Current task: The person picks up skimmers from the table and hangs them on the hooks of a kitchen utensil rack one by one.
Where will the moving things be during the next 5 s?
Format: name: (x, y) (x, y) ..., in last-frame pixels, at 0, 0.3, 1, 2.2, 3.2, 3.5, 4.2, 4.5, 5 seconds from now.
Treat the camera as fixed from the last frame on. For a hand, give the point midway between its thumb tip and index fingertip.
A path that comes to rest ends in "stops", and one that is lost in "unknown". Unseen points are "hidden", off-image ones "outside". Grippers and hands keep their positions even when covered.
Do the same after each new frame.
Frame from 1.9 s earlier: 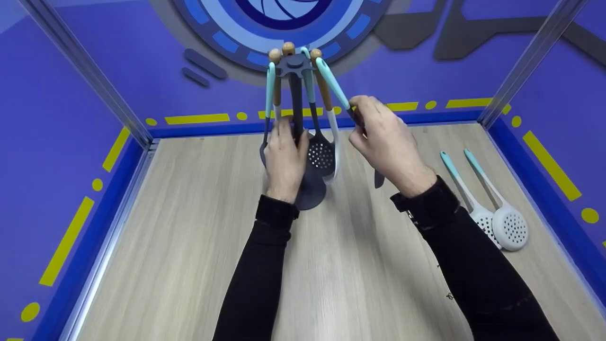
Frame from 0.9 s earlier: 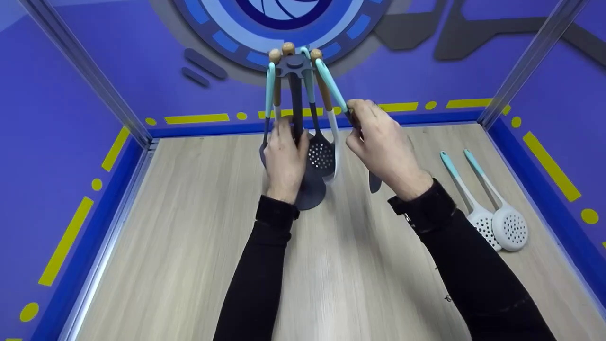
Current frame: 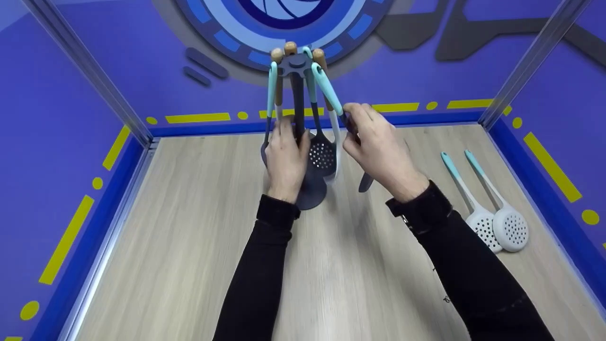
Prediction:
dark gray skimmer with teal handle: (347, 122) (345, 123) (338, 124) (331, 126) stops
right hand: (350, 126) (347, 127) (342, 131) (332, 132) (341, 129) (346, 130) (362, 135) (368, 137) (380, 144)

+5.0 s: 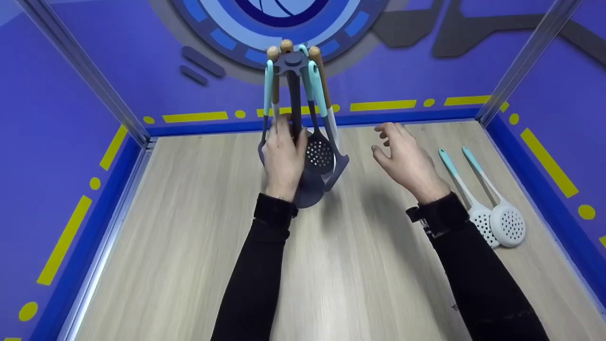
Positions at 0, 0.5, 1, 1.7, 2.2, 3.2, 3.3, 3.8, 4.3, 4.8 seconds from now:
left hand: (301, 127) (301, 128) (303, 135) (304, 144) stops
right hand: (378, 142) (387, 147) (393, 153) (409, 158) (419, 161) (439, 166) (441, 168) (447, 176) stops

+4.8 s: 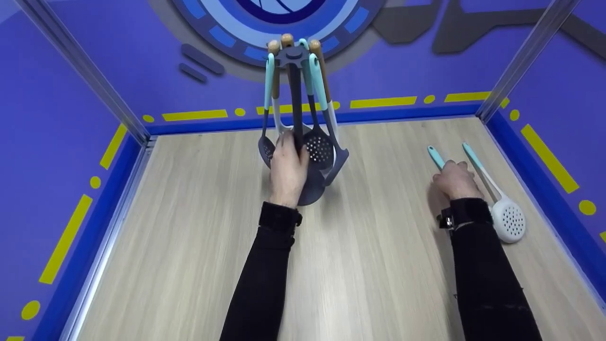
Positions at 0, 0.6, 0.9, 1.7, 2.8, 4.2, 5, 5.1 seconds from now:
white skimmer with teal handle: (461, 189) (452, 190) (451, 190) (446, 191) (431, 175) (421, 158) (418, 152) (417, 151)
right hand: (447, 176) (438, 182) (441, 187) (438, 189) (426, 168) (415, 149) (411, 144) (410, 143)

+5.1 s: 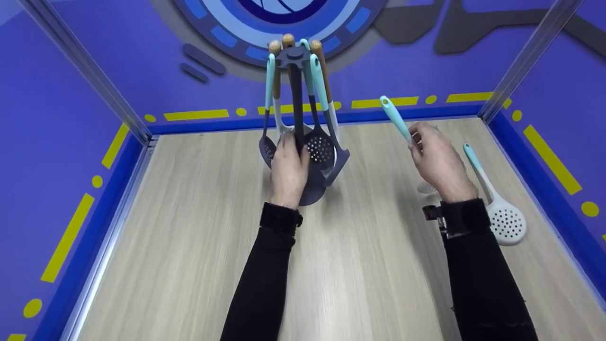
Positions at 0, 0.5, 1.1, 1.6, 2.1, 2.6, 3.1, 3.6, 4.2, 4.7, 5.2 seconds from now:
white skimmer with teal handle: (419, 152) (411, 149) (400, 146) (389, 148) (376, 150) (364, 151) (354, 145) (344, 137) (337, 129) (335, 128) (332, 128)
right hand: (411, 144) (404, 141) (394, 141) (383, 144) (373, 145) (360, 147) (351, 144) (342, 138) (335, 131) (334, 127) (333, 125)

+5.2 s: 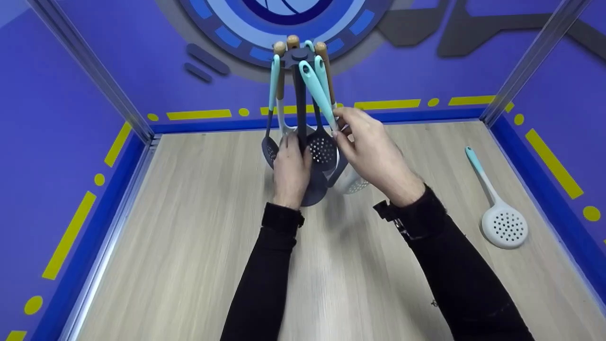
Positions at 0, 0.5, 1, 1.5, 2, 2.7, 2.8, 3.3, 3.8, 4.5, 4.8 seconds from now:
white skimmer with teal handle: (335, 130) (331, 130) (324, 132) (320, 132) stops
right hand: (336, 126) (331, 129) (327, 133) (323, 134) (321, 136) (330, 138) (333, 138) (349, 134) (362, 135) (377, 137) (384, 138)

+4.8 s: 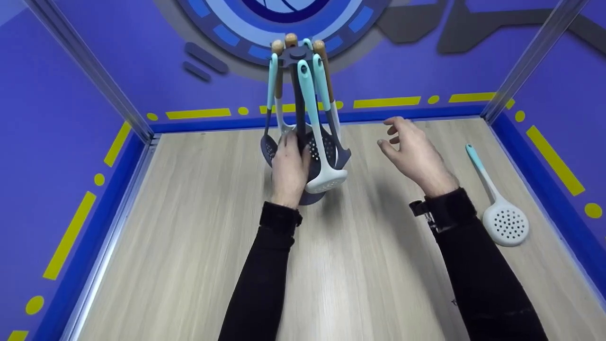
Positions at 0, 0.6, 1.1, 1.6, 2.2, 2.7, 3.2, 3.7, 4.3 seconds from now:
right hand: (384, 137) (396, 138) (405, 140) (415, 144) (429, 148) (440, 151) (451, 155) (463, 159) (473, 168)

